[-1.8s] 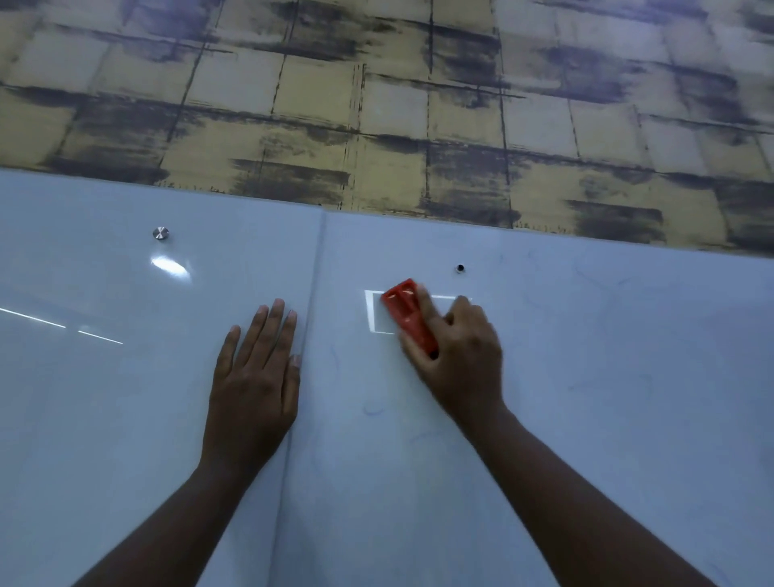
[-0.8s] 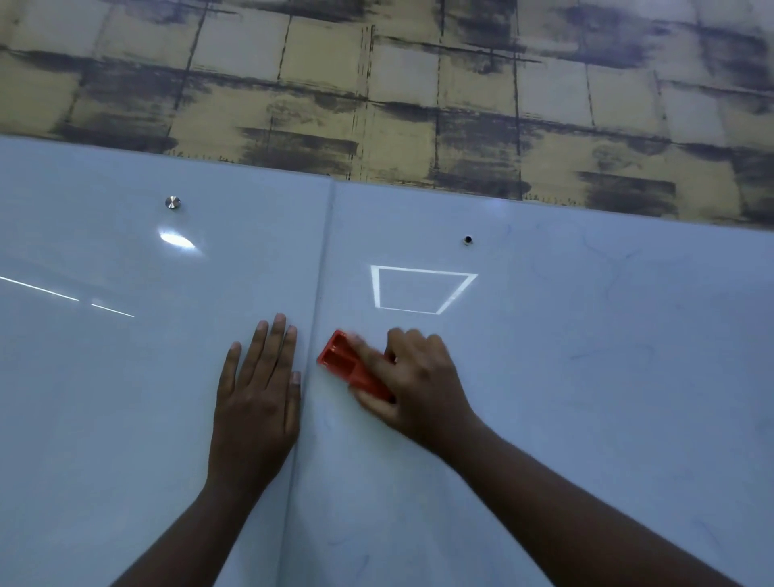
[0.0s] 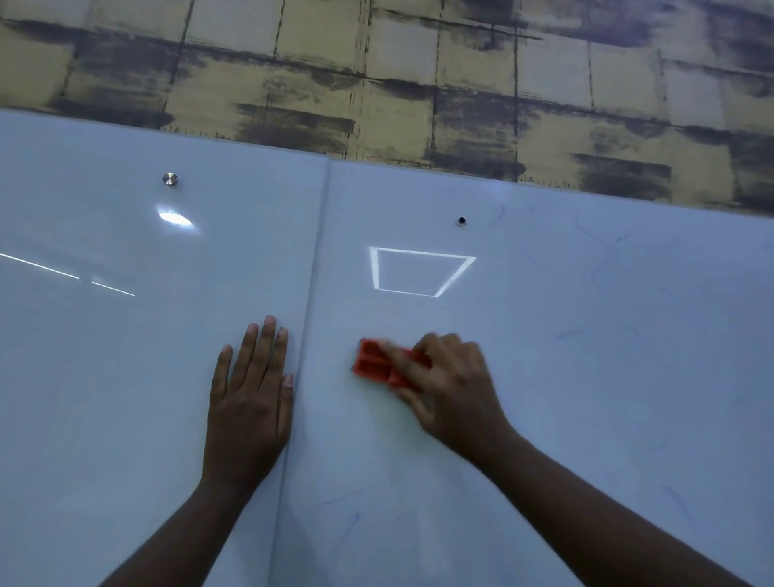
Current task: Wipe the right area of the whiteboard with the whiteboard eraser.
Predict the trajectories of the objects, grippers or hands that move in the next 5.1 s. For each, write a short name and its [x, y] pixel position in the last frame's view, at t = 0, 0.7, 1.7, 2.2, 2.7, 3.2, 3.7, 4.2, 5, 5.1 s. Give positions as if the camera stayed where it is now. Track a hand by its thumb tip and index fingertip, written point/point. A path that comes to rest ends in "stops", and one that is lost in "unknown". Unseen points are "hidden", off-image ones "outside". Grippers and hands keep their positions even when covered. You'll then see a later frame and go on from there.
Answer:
red whiteboard eraser: [392, 367] [360, 418] [342, 586] [476, 512] outside [486, 573] outside outside outside outside
left hand: [279, 378]/[272, 332] [277, 399]/[268, 353] [268, 448]/[263, 400] [262, 478]/[257, 427] [261, 506]/[251, 453] [255, 552]/[241, 499] [249, 570]/[238, 515] outside/[234, 542] outside/[238, 572] outside/[237, 576]
right hand: [407, 377]/[401, 328] [363, 448]/[362, 392] outside/[340, 556] [469, 534]/[492, 487] outside outside/[496, 543] outside outside outside outside

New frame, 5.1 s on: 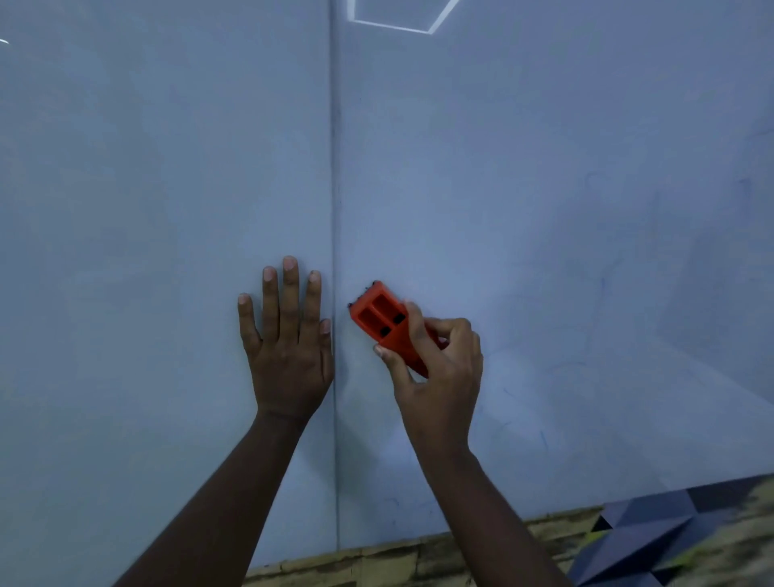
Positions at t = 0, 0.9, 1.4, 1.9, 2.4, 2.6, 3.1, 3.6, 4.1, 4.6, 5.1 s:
red whiteboard eraser: [397, 329] [490, 386] [407, 418] [446, 468] [402, 441] [392, 496] [384, 439] [379, 534] [394, 504] [398, 509] [413, 497]
left hand: [316, 317]/[299, 271] [321, 340]/[306, 296] [322, 349]/[308, 307] [325, 357]/[310, 317] [327, 362]/[311, 323] [328, 365]/[312, 326] [330, 369]/[316, 331] [332, 373]/[318, 336] [332, 376]/[319, 338] [333, 378]/[321, 340] [336, 383]/[327, 346]
right hand: [383, 346]/[414, 303] [474, 391]/[511, 380] [389, 432]/[429, 404] [451, 453]/[445, 462] [408, 426]/[400, 442] [398, 481]/[386, 497] [382, 428]/[389, 441] [383, 524]/[377, 538] [397, 491]/[400, 496] [382, 504]/[402, 502] [419, 481]/[427, 476]

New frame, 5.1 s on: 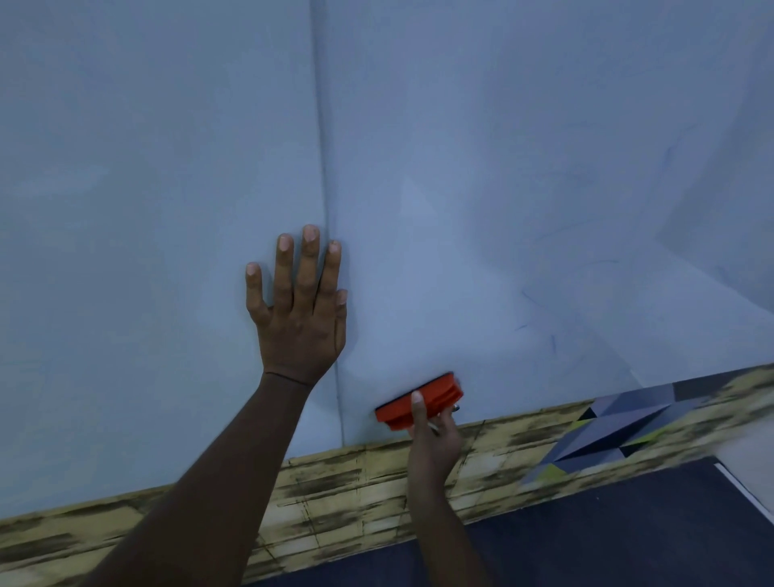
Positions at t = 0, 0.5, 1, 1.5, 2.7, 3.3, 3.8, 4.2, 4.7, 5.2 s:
red whiteboard eraser: [418, 401] [414, 426] [413, 419] [510, 392] [515, 345] [527, 374] [563, 384] [549, 347] [579, 309] [541, 303]
left hand: [332, 288]/[318, 242] [334, 293]/[321, 247] [332, 294]/[316, 248] [418, 326]/[433, 284] [425, 305]/[425, 262] [426, 308]/[423, 266] [431, 311]/[426, 270] [435, 311]/[425, 273] [440, 313]/[427, 278] [441, 307]/[421, 271]
right hand: [425, 385]/[432, 380] [418, 412]/[416, 420] [425, 407]/[410, 421] [519, 383]/[508, 398] [511, 350]/[528, 342] [544, 364]/[535, 369] [577, 372]/[569, 381] [525, 361]/[562, 334] [562, 321]/[603, 288] [518, 325]/[552, 280]

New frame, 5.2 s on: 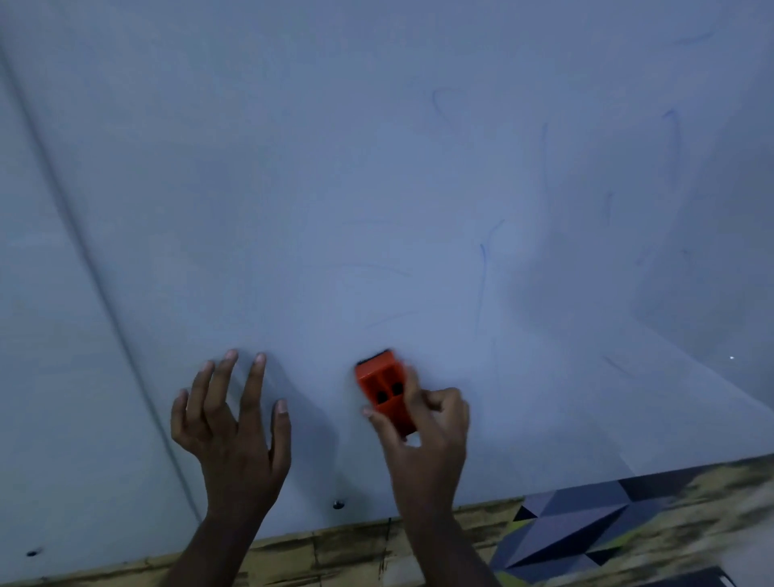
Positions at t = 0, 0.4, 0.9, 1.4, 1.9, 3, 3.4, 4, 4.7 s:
red whiteboard eraser: [389, 393] [381, 394] [453, 324] [353, 350] [381, 290] [413, 217] [281, 282] [549, 93] [430, 11]
left hand: [272, 394]/[249, 355] [263, 319]/[223, 271] [266, 324]/[227, 276] [270, 328]/[229, 280] [271, 330]/[232, 283] [272, 334]/[226, 288] [273, 333]/[226, 284] [224, 57]/outside [224, 64]/outside
right hand: [363, 417]/[402, 368] [370, 407]/[409, 355] [426, 330]/[475, 299] [343, 358]/[383, 310] [350, 305]/[401, 253] [363, 233]/[429, 180] [257, 299]/[297, 226] [522, 83]/[615, 42] [402, 16]/outside

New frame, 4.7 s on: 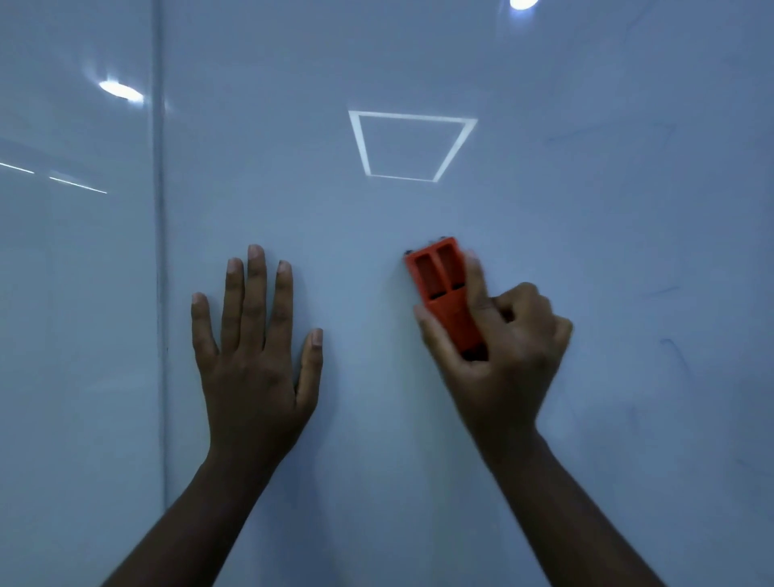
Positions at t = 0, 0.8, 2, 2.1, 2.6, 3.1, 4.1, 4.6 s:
red whiteboard eraser: [450, 299] [327, 264] [322, 85] [331, 67] outside outside outside outside
left hand: [304, 327]/[267, 267] [297, 318]/[266, 261] [295, 148]/[259, 65] [292, 147]/[258, 65] [307, 47]/outside [375, 20]/outside [375, 37]/outside [462, 53]/outside
right hand: [431, 303]/[477, 255] [308, 275]/[350, 213] [303, 91]/[344, 28] [322, 65]/[362, 1] outside outside outside outside

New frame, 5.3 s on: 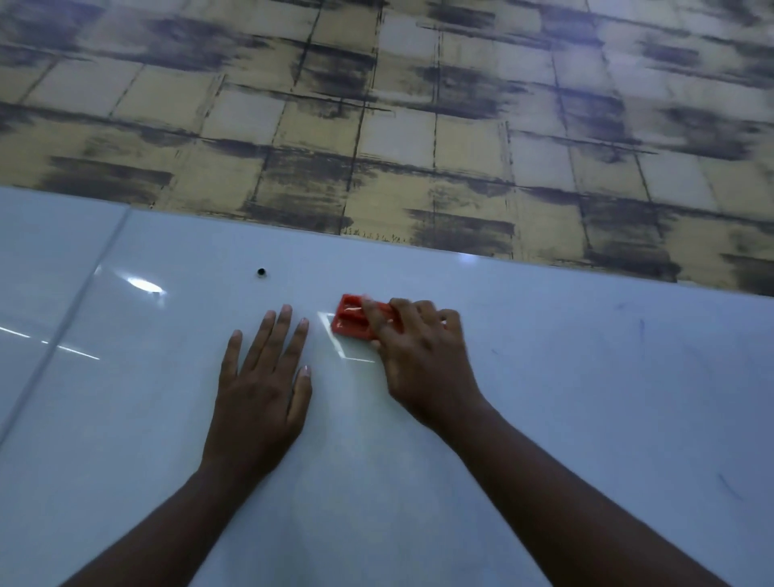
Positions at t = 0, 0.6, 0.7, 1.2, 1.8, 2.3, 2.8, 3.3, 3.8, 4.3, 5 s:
red whiteboard eraser: [368, 320] [419, 304] [345, 329] [454, 363] [314, 444] [477, 442] [322, 551] [503, 522] outside outside outside
left hand: [299, 371]/[295, 320] [295, 373]/[295, 323] [291, 372]/[293, 325] [271, 387]/[282, 339] [266, 421]/[268, 369] [262, 455]/[260, 397] [259, 502]/[256, 439] [257, 540]/[251, 471] [263, 563]/[251, 486] [262, 583]/[248, 506] outside/[246, 551]
right hand: [392, 334]/[389, 290] [408, 331]/[429, 295] [346, 357]/[362, 315] [452, 381]/[470, 345] [315, 471]/[334, 420] [471, 462]/[503, 412] outside/[348, 518] [488, 542]/[527, 496] outside/[384, 574] outside outside

